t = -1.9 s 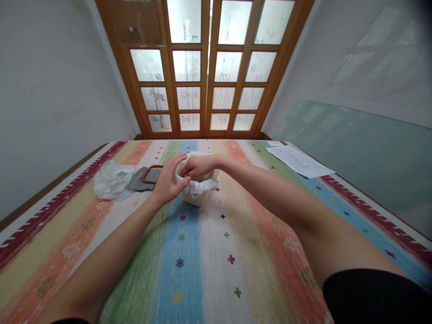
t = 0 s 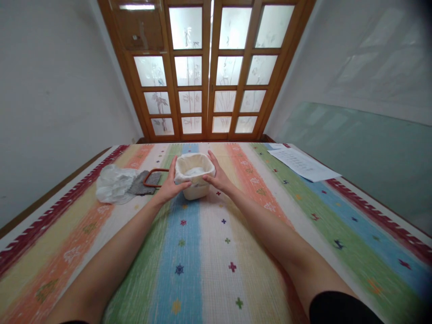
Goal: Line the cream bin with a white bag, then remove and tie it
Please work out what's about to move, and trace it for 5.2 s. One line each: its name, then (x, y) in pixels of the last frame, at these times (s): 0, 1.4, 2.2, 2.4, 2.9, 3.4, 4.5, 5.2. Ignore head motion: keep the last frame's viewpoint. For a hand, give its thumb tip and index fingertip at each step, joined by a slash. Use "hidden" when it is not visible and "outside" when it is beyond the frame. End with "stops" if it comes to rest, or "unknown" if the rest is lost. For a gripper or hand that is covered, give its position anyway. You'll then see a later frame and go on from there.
cream plastic bin: (194, 182) (202, 177) (201, 182) stops
white bin liner bag: (194, 169) (201, 166) (207, 175) stops
brown bin rim ring: (157, 178) (162, 168) (196, 155) (203, 160) (208, 161) (199, 163) stops
left hand: (192, 183)/(178, 157) (169, 172)/(169, 172) (189, 179)/(198, 176) (192, 181)/(200, 183) (188, 175)/(193, 178) (183, 159)/(191, 153) (186, 164)/(193, 154) (185, 163)/(190, 152)
right hand: (202, 178)/(209, 151) (196, 177)/(201, 175) (223, 154)/(216, 143) (227, 152)/(217, 141) (220, 168)/(216, 153) (206, 175)/(211, 166) (207, 167)/(213, 168) (206, 166)/(211, 167)

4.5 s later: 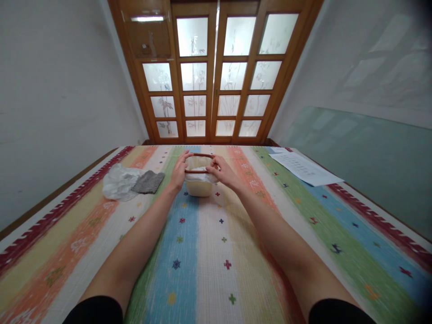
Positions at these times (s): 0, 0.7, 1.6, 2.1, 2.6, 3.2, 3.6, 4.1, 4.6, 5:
left hand: (186, 164)/(194, 155) (185, 164)/(191, 153) (185, 162)/(191, 155) (187, 163)/(194, 156) (188, 163)/(194, 156) (189, 165)/(196, 158) (196, 168)/(199, 158) (200, 170)/(198, 156) (195, 173)/(187, 151) (197, 179)/(189, 155)
right hand: (206, 168)/(212, 169) (205, 167)/(210, 167) (209, 161)/(211, 165) (209, 164)/(212, 167) (209, 163)/(210, 164) (210, 168)/(209, 165) (213, 167)/(210, 165) (209, 162)/(205, 156) (199, 166)/(197, 159) (206, 162)/(202, 159)

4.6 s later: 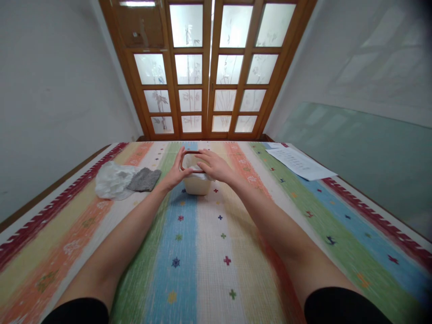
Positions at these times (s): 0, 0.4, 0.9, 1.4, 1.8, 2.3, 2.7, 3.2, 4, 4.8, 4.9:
cream plastic bin: (197, 179) (197, 178) (194, 175) (166, 166) (157, 160) (153, 158) stops
white bin liner bag: (195, 168) (196, 168) (193, 166) (163, 157) (156, 151) (151, 150) stops
brown bin rim ring: (195, 162) (196, 162) (193, 159) (161, 150) (154, 145) (150, 144) stops
left hand: (194, 169)/(185, 146) (196, 175)/(187, 151) (193, 174)/(180, 157) (169, 164)/(148, 150) (158, 161)/(141, 148) unknown
right hand: (198, 162)/(195, 155) (205, 157)/(201, 155) (211, 159)/(203, 152) (198, 175)/(191, 175) (215, 176)/(210, 175) (212, 180)/(208, 178) (212, 186)/(212, 179) (210, 189)/(210, 178) stops

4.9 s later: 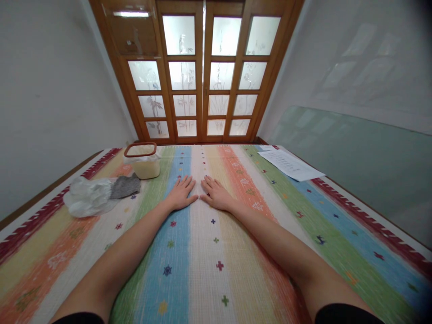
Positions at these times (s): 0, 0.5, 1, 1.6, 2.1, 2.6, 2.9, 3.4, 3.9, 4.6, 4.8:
crumpled white plastic bag: (88, 196) (88, 196) (88, 196) (88, 196) (88, 196) (88, 196) (88, 196) (88, 196) (88, 196) (78, 198) (90, 192)
right hand: (201, 197)/(201, 183) (200, 198)/(201, 183) (200, 197)/(202, 184) (200, 197)/(201, 184) (200, 196)/(201, 184) (200, 196)/(201, 184) (201, 196)/(201, 184) (201, 196)/(200, 184) (202, 195)/(200, 185) (191, 181)/(187, 178) (166, 171)/(164, 161)

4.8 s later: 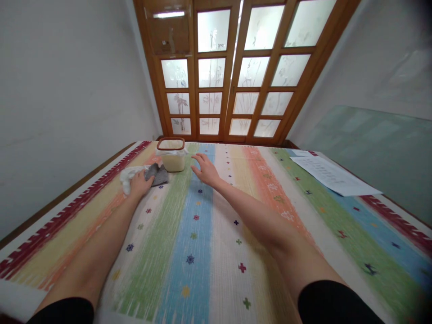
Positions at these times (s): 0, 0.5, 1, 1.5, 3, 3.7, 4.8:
cream plastic bin: (172, 157) (175, 159) (200, 165) (228, 167) (231, 171) (231, 176) (228, 176)
white bin liner bag: (171, 150) (173, 152) (199, 157) (229, 159) (235, 163) stops
brown bin rim ring: (171, 144) (175, 145) (201, 151) (230, 152) (233, 155) (233, 159) (237, 147)
crumpled white plastic bag: (131, 178) (144, 175) (157, 176) (177, 173) (180, 177) stops
grey cloth: (157, 175) (165, 176) (178, 179) (197, 177) (192, 176) stops
left hand: (153, 177)/(146, 172) (160, 177)/(160, 177) (174, 180)/(174, 176) (191, 178)/(190, 174) (223, 156)/(225, 153) (219, 159)/(222, 152) (224, 161)/(222, 150)
right hand: (193, 167)/(192, 158) (182, 154)/(182, 153) (210, 161)/(210, 160) (239, 162)/(240, 161) (242, 157)/(242, 160) (239, 156)/(238, 160) (240, 154)/(236, 159)

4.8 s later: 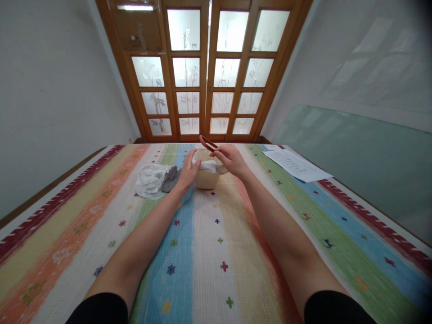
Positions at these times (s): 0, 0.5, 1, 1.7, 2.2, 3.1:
brown bin rim ring: (210, 145) (210, 141) (204, 145) (156, 152) (146, 170) (146, 170)
left hand: (200, 160)/(198, 149) (188, 151)/(195, 151) (193, 149)/(195, 153) (148, 163)/(152, 164) (134, 171)/(124, 166) (201, 166)/(191, 148)
right hand: (214, 152)/(212, 157) (213, 153)/(209, 153) (207, 159)/(202, 160) (202, 168)/(200, 162) (205, 171)/(205, 170) (207, 158)/(206, 161)

